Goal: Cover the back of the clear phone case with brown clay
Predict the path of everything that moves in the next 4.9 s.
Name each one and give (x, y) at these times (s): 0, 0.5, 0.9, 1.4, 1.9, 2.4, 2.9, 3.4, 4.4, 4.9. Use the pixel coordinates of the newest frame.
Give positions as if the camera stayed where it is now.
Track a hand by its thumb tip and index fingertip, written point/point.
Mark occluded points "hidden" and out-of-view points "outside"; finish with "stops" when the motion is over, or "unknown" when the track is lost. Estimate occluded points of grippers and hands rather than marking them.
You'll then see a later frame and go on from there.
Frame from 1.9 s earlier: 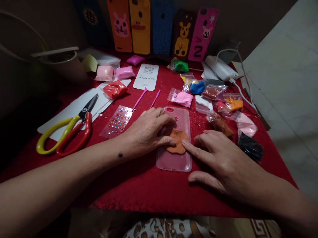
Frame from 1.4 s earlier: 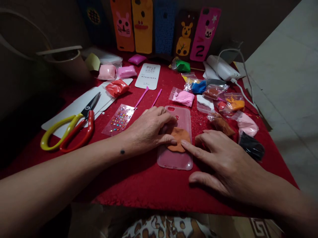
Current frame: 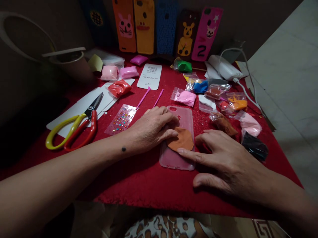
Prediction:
left hand: (176, 132)/(178, 126) (173, 131)/(177, 126) (174, 132)/(178, 127) (174, 131)/(178, 126) (174, 132)/(177, 127) (174, 132)/(178, 127) (173, 132)/(177, 126) (174, 132)/(178, 126) (173, 139)/(177, 128) (175, 147)/(176, 129)
right hand: (193, 182)/(179, 152) (185, 173)/(178, 139) (187, 179)/(175, 146) (192, 187)/(177, 147) (198, 182)/(182, 150) (195, 184)/(179, 152) (192, 179)/(177, 148) (187, 188)/(172, 153) (187, 191)/(175, 142) (182, 177)/(183, 124)

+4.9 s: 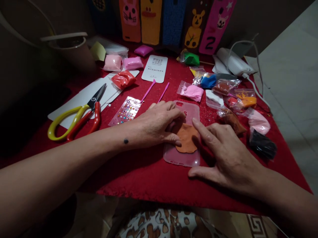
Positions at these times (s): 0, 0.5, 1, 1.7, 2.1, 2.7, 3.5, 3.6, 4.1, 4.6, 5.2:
left hand: (181, 142)/(182, 124) (178, 142)/(183, 123) (182, 145)/(182, 122) (180, 133)/(183, 120) (178, 136)/(184, 122) (178, 127)/(185, 117) (177, 132)/(186, 118) (182, 130)/(187, 117) (179, 123)/(183, 117) (187, 123)/(185, 115) (189, 131)/(183, 118)
right hand: (188, 172)/(192, 119) (184, 168)/(191, 109) (183, 168)/(189, 110) (184, 169)/(189, 111) (184, 168)/(188, 114) (184, 170)/(189, 113) (184, 170)/(188, 112) (184, 171)/(188, 112) (185, 170)/(193, 109) (185, 171)/(196, 107) (185, 170)/(196, 107)

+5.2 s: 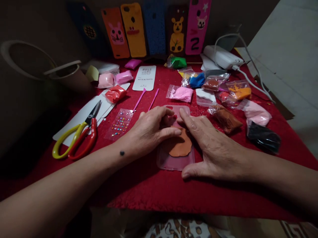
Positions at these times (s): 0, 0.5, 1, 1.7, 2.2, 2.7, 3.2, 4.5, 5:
left hand: (181, 133)/(174, 121) (183, 129)/(177, 122) (183, 124)/(173, 116) (186, 126)/(173, 117) (178, 125)/(170, 117) (180, 126)/(172, 119) (185, 127)/(173, 117) (176, 128)/(173, 119) (178, 126)/(173, 120)
right hand: (181, 175)/(180, 109) (182, 159)/(187, 99) (183, 161)/(188, 99) (182, 161)/(187, 100) (183, 160)/(187, 101) (182, 161)/(187, 101) stops

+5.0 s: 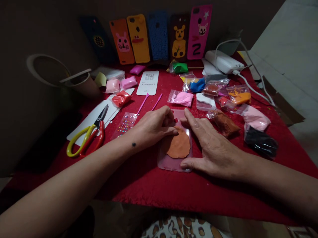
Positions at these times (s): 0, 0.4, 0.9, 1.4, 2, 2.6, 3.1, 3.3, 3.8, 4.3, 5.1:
left hand: (178, 130)/(173, 124) (170, 134)/(167, 120) (169, 128)/(166, 120) (170, 133)/(167, 120) (168, 129)/(166, 117) (173, 126)/(166, 115) (175, 122)/(167, 112) (174, 124)/(166, 112) (170, 122)/(166, 112) (172, 128)/(179, 118) (177, 140)/(183, 126)

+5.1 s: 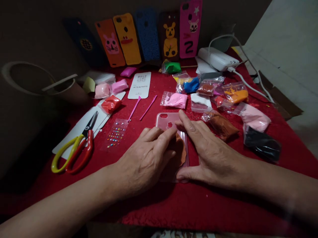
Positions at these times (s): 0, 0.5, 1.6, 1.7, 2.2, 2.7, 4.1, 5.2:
left hand: (172, 148)/(177, 132) (168, 145)/(179, 126) (177, 154)/(187, 130) (179, 156)/(189, 130) (177, 155)/(187, 131) (174, 154)/(188, 131) (173, 156)/(179, 132) (176, 178)/(185, 142)
right hand: (177, 173)/(179, 111) (181, 172)/(182, 112) (181, 174)/(181, 110) (181, 174)/(181, 110) (181, 174)/(182, 110) (181, 172)/(181, 111) (181, 178)/(181, 113) (182, 179)/(180, 113)

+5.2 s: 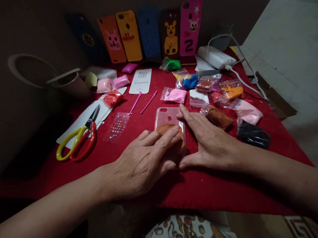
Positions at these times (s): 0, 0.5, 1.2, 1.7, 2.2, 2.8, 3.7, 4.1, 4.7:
left hand: (174, 163)/(182, 131) (174, 169)/(182, 132) (174, 182)/(177, 141) (173, 180)/(171, 134) (173, 185)/(172, 142) (176, 189)/(179, 148) (180, 190)/(188, 149) (188, 190)/(188, 143) (166, 182)/(165, 141)
right hand: (179, 167)/(179, 105) (180, 166)/(178, 105) (181, 172)/(177, 107) (181, 171)/(177, 109) (181, 171)/(177, 110) (182, 172)/(176, 110) (183, 171)/(174, 110) (182, 173)/(174, 110) (182, 175)/(175, 111)

